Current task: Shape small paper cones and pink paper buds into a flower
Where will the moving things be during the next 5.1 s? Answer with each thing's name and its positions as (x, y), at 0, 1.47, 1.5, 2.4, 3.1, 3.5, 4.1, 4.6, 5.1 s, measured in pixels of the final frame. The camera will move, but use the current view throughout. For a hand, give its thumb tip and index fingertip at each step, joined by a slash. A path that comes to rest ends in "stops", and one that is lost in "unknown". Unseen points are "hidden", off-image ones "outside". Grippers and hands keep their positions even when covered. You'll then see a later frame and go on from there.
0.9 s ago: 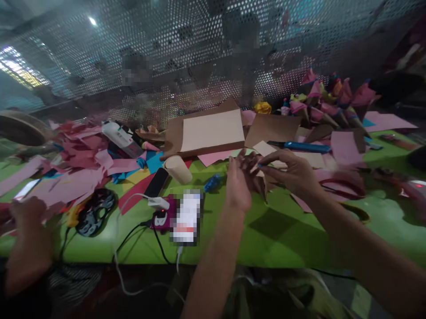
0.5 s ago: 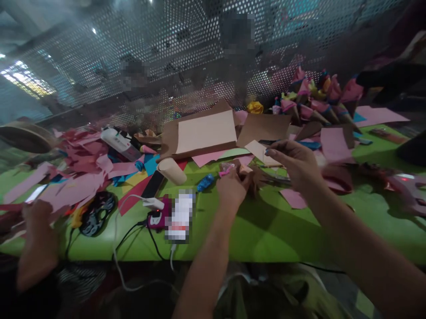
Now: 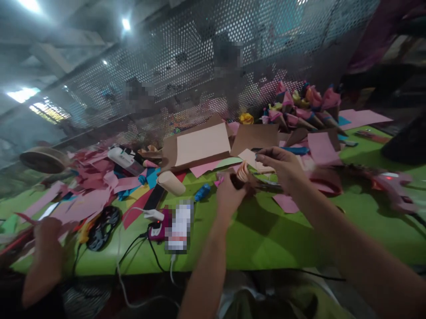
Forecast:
brown paper cone with peach swirl top: (240, 176) (248, 179) stops
left hand: (249, 185)/(237, 177) (263, 190)/(254, 174) (263, 190)/(254, 174) (262, 191)/(249, 173) (268, 193)/(257, 171) (267, 192)/(256, 172) (253, 187)/(248, 173) (264, 190)/(252, 174) (268, 193)/(256, 172)
right hand: (255, 157)/(259, 157) (253, 161)/(252, 162) (252, 161)/(252, 162) (250, 164)/(250, 166) (254, 162)/(250, 160) (252, 164)/(249, 164) (250, 164)/(252, 167) (252, 159)/(249, 164) (254, 159)/(249, 159)

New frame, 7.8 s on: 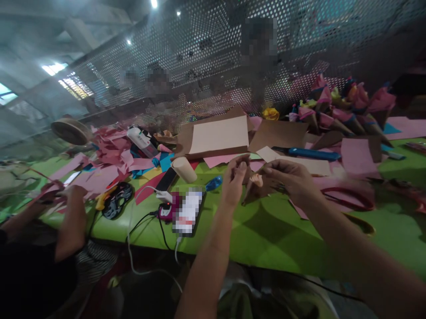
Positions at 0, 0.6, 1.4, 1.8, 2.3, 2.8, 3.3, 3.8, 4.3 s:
crumpled pink crepe paper: (236, 175) (236, 175) (236, 175) (236, 175) (236, 175) (249, 169) stops
left hand: (246, 161)/(249, 157) (222, 161)/(224, 153) (242, 160)/(246, 164) (245, 163)/(248, 169) (235, 181)/(230, 174) (250, 177)/(247, 167) (253, 176)/(251, 171) (260, 176)/(250, 171) (257, 171)/(251, 170)
right hand: (262, 169)/(264, 172) (236, 205)/(225, 191) (276, 161)/(246, 164) (261, 171)/(254, 167) (265, 167)/(264, 155) (263, 166)/(262, 162) (261, 168)/(263, 169) (263, 169)/(261, 172) (260, 170)/(259, 174)

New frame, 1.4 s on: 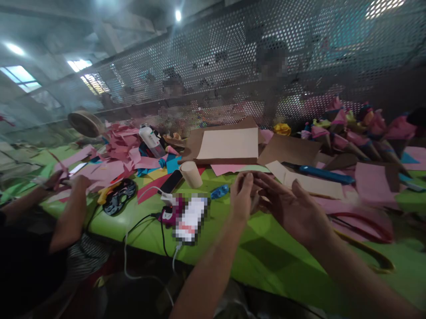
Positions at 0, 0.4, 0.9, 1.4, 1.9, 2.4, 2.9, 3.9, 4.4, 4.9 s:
crumpled pink crepe paper: (246, 186) (246, 186) (246, 186) (260, 182) (264, 185) (263, 185) (263, 183) stops
left hand: (255, 172)/(258, 176) (256, 175)/(258, 181) (241, 192)/(237, 184) (258, 189)/(256, 179) (262, 189)/(260, 183) (269, 190)/(259, 183) (267, 184)/(260, 182) (271, 184)/(266, 182) (271, 183)/(265, 183) (268, 180)/(262, 183)
right hand: (290, 177)/(258, 176) (273, 185)/(266, 180) (277, 182)/(276, 170) (275, 180)/(273, 176) (272, 182)/(274, 183) (274, 183)/(272, 186) (271, 184)/(269, 188) (271, 183)/(271, 181) stops

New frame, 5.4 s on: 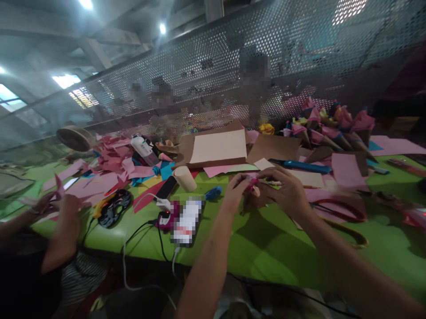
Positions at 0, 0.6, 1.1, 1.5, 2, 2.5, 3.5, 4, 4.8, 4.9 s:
left hand: (255, 176)/(253, 180) (257, 178)/(254, 181) (257, 178)/(252, 180) (260, 180)/(253, 182) (258, 180)/(253, 180) (253, 187)/(254, 181) (253, 182)/(253, 179) stops

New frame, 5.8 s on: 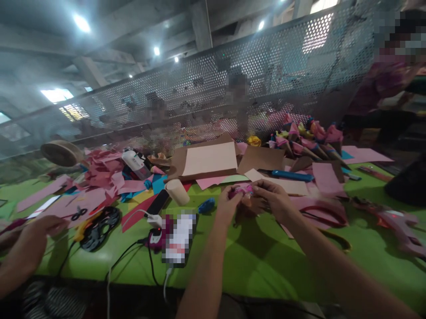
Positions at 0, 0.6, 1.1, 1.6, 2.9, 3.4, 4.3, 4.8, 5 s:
crumpled pink crepe paper: (241, 190) (238, 190) (235, 192) (236, 193) (230, 189) (221, 188) (239, 194) (240, 199) (240, 201)
left hand: (245, 190)/(242, 189) (246, 188)/(241, 191) (242, 187)/(238, 189) (239, 185)/(238, 187) (235, 184)/(232, 186) (226, 186)/(224, 184) (246, 190)/(242, 192) (247, 190)/(244, 193) (246, 190)/(244, 194)
right hand: (253, 186)/(255, 190) (251, 189)/(257, 188) (248, 197)/(237, 188) (248, 196)/(237, 186) (248, 197)/(237, 187) (246, 196)/(240, 189) (247, 189)/(249, 190) (246, 190)/(251, 194) (244, 191)/(250, 196)

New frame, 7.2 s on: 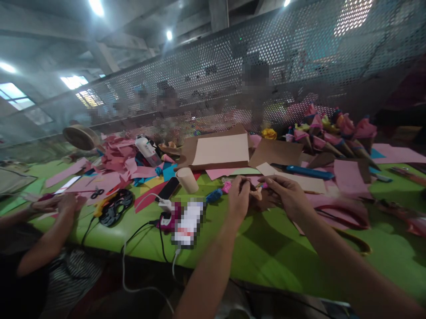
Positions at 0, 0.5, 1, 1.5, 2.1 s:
left hand: (247, 182)/(251, 185) (256, 183)/(259, 182) (255, 178)/(254, 182) (277, 186)/(273, 193) (262, 202)/(285, 187)
right hand: (264, 179)/(259, 183) (258, 183)/(258, 180) (257, 189)/(256, 176) (283, 171)/(277, 165) (269, 208)/(257, 178)

